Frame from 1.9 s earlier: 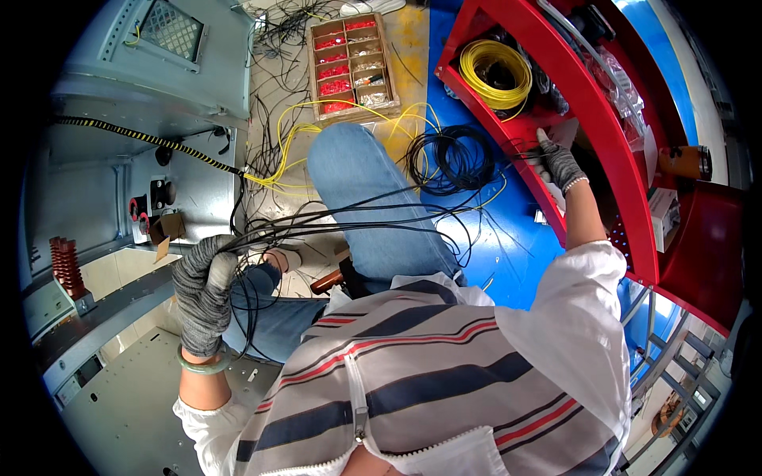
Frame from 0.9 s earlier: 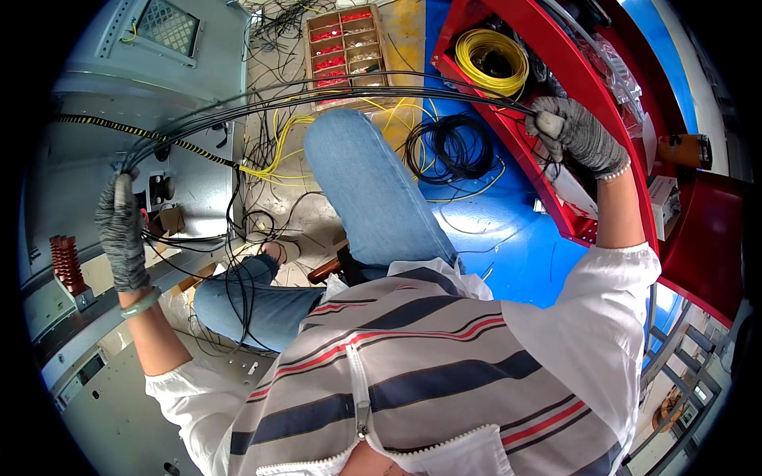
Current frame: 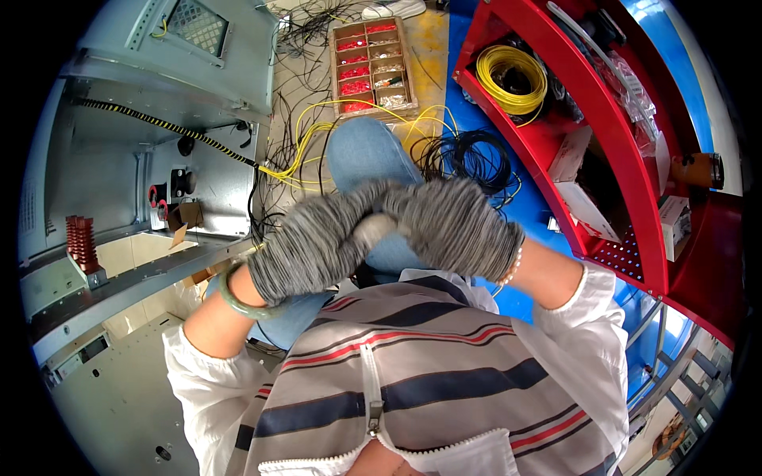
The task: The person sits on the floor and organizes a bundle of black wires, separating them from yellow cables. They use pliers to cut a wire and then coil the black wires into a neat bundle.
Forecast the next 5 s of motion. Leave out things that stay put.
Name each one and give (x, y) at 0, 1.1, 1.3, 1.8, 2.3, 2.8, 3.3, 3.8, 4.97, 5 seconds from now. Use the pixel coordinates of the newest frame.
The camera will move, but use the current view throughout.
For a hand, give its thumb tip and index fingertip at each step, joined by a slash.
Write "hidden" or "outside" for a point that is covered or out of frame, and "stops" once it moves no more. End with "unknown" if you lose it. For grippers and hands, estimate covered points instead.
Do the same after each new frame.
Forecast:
bundle of black wires: (435, 167) (398, 212) (404, 216) (410, 216) (420, 214) (414, 225) (401, 221) (377, 234) (348, 155) (350, 156)
left hand: (390, 227)/(388, 193) (339, 229)/(352, 216) (346, 238)/(357, 224) (358, 246)/(370, 227) (369, 247)/(383, 233) (360, 246)/(373, 230) (342, 247)/(356, 230) (283, 255)/(298, 239) (195, 185)/(202, 177) (199, 186)/(205, 178)
right hand: (406, 233)/(392, 207) (503, 148)/(506, 136) (469, 154)/(471, 133) (433, 188)/(427, 176) (463, 155)/(460, 168) (497, 137)/(493, 129) (444, 178)/(440, 169) (546, 141)/(553, 132) (488, 166)/(484, 172) (489, 166)/(484, 171)

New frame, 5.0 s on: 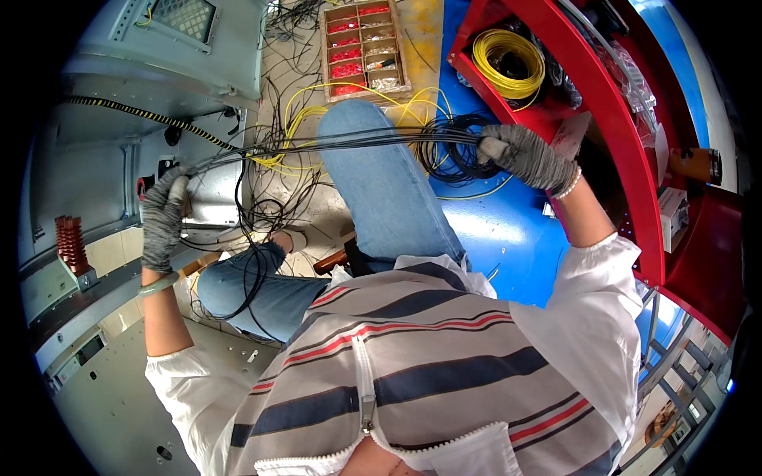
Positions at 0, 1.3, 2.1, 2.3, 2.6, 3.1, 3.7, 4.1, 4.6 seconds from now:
bundle of black wires: (339, 142) (441, 255) (373, 210) (374, 210) (380, 216) (437, 221) (446, 223) (427, 199) (440, 208)
left hand: (183, 181)/(189, 172) (413, 284)/(416, 264) (311, 238)/(312, 226) (321, 237)/(322, 226) (336, 244)/(338, 231) (410, 248)/(408, 233) (421, 247)/(418, 232) (391, 221)/(394, 210) (406, 231)/(407, 218)
right hand: (486, 150)/(480, 154) (436, 239)/(456, 227) (537, 127)/(531, 137) (497, 131)/(489, 135) (398, 180)/(405, 175) (453, 174)/(462, 174) (458, 161)/(464, 161) (487, 130)/(479, 148) (461, 148)/(462, 149)

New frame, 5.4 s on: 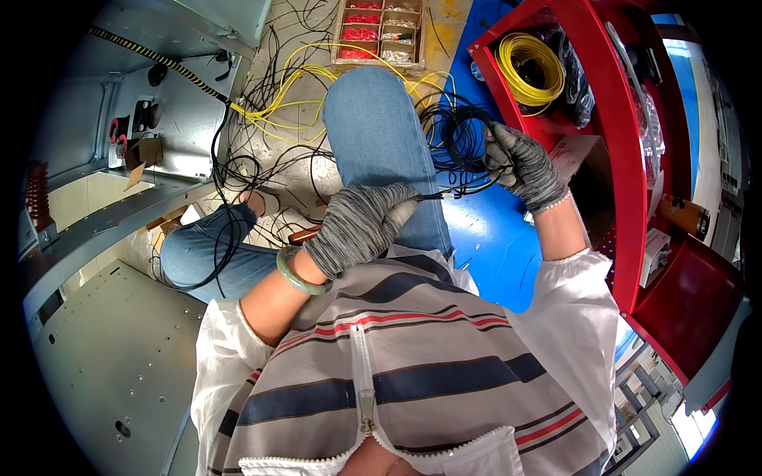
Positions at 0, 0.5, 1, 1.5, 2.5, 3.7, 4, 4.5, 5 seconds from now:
bundle of black wires: (449, 193) (453, 192) (454, 202) (443, 181) (337, 183) (357, 130) (376, 191) (426, 171) (415, 158)
left hand: (411, 210)/(409, 197) (413, 206)/(413, 195) (418, 221)/(418, 211) (397, 199)/(400, 189) (268, 204)/(277, 198) (226, 165)/(234, 168) (238, 181)/(245, 146) (396, 198)/(399, 187) (400, 173)/(399, 176)
right hand: (502, 124)/(488, 136) (514, 146)/(487, 140) (516, 109)/(503, 98) (489, 134)/(483, 140) (526, 134)/(523, 138) (496, 150)/(491, 152) (448, 191)/(443, 184) (417, 196)/(418, 184) unknown

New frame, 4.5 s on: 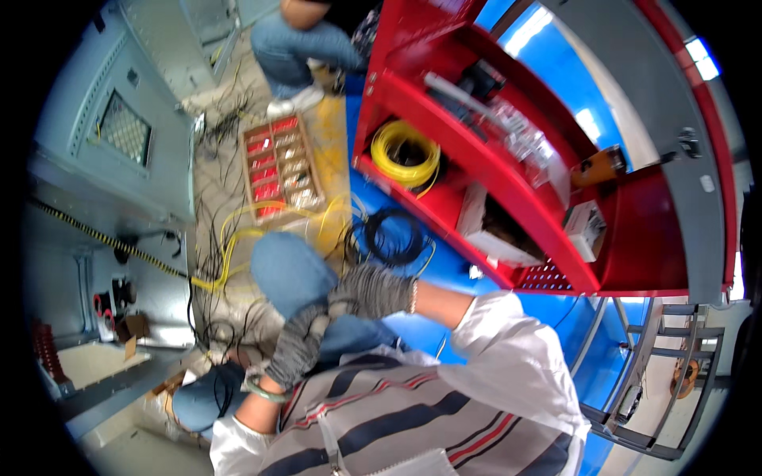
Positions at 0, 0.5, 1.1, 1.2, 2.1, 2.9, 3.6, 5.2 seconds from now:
bundle of black wires: (338, 292) (334, 283) (321, 293) (322, 295) (321, 291) (323, 301) (331, 306) (255, 261)
orange-handled pliers: hidden hidden hidden hidden hidden (351, 309) (390, 299) hidden
left hand: (324, 320)/(325, 311) (326, 300)/(330, 301) (317, 309)/(316, 299) (320, 310)/(317, 295) (311, 315)/(318, 300) (312, 328)/(317, 310) (321, 325)/(323, 303) (217, 319)/(190, 309)
right hand: (339, 312)/(338, 303) (560, 98)/(567, 59) outside (630, 10)/outside (531, 229)/(536, 202) (359, 343)/(337, 322) (393, 329)/(384, 318) (315, 218)/(309, 233)

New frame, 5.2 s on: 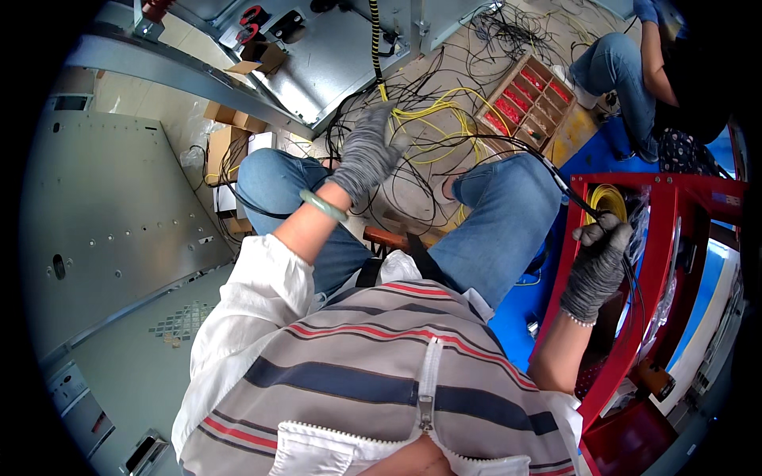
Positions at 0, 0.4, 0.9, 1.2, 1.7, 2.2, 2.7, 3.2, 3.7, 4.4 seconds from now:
bundle of black wires: (554, 176) (638, 147) (647, 228) (645, 276) (630, 347) (482, 323) (519, 288) stops
single black wire: hidden hidden hidden hidden (304, 47) (332, 51) (615, 185) (492, 174) (307, 185) (436, 225)
left hand: (409, 144)/(392, 107) (395, 175)/(393, 171) (408, 185)/(414, 181) (394, 137)/(400, 139) outside outside (558, 173)/(551, 143) (258, 102)/(285, 78) (85, 135)/(82, 140) (413, 256)/(428, 205)
right hand: (628, 227)/(600, 217) (722, 280)/(707, 249) unknown

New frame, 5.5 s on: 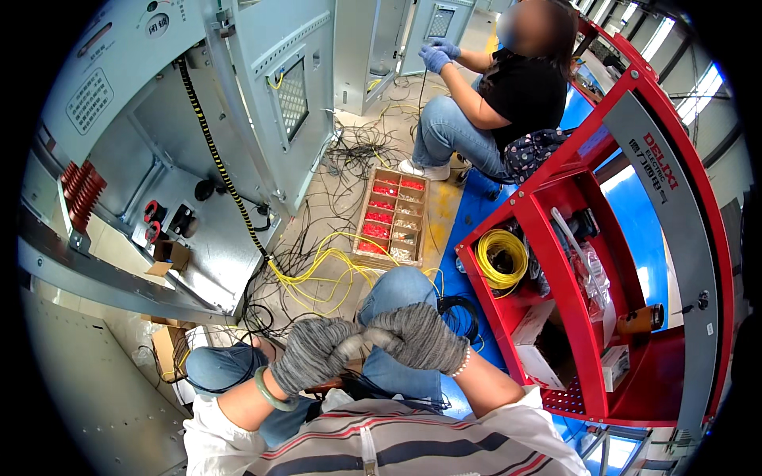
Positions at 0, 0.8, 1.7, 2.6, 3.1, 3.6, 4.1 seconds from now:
single black wire: (363, 333) (366, 290) (351, 330) (374, 275) (381, 273) (380, 276) (375, 277)
left hand: (357, 352)/(361, 329) (334, 293)/(337, 261) (351, 337)/(353, 337) (376, 306)/(379, 310) (384, 304)/(385, 310) (384, 307)/(385, 314) (389, 309)/(384, 319)
right hand: (377, 340)/(374, 334) (400, 305)/(399, 303) (367, 344)/(367, 339) (434, 341)/(432, 350) (463, 311)/(457, 312) (429, 365)/(429, 363) (391, 366)/(393, 362)

